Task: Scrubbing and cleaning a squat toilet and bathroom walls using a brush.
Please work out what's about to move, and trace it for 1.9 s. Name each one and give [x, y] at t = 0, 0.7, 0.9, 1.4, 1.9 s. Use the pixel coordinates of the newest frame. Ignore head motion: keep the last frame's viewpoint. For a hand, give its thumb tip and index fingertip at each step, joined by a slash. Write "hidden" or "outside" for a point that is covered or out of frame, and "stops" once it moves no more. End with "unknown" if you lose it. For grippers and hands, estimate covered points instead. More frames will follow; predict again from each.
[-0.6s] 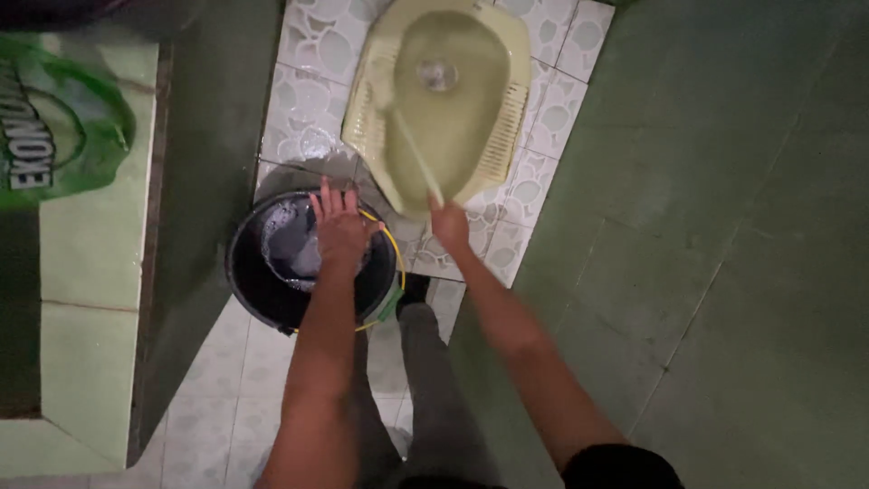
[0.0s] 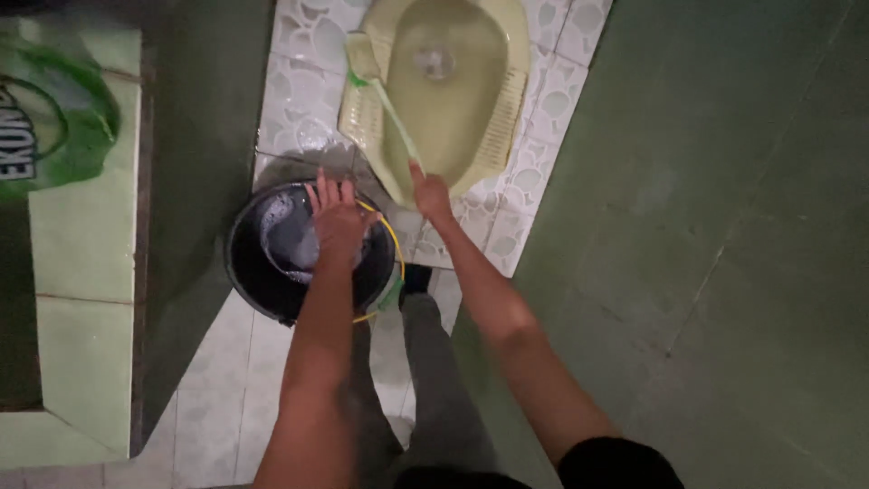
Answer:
pale green long-handled toilet brush: [388, 109] [401, 190] [403, 179] [411, 245] [372, 338]
left hand: [383, 217]/[346, 177] [387, 219]/[351, 180] [384, 219]/[350, 179] [346, 281]/[315, 244] [303, 401]/[277, 377]
right hand: [415, 178]/[421, 191] [423, 234]/[434, 244] [426, 229]/[433, 240] [440, 294]/[438, 281] [428, 383]/[435, 377]

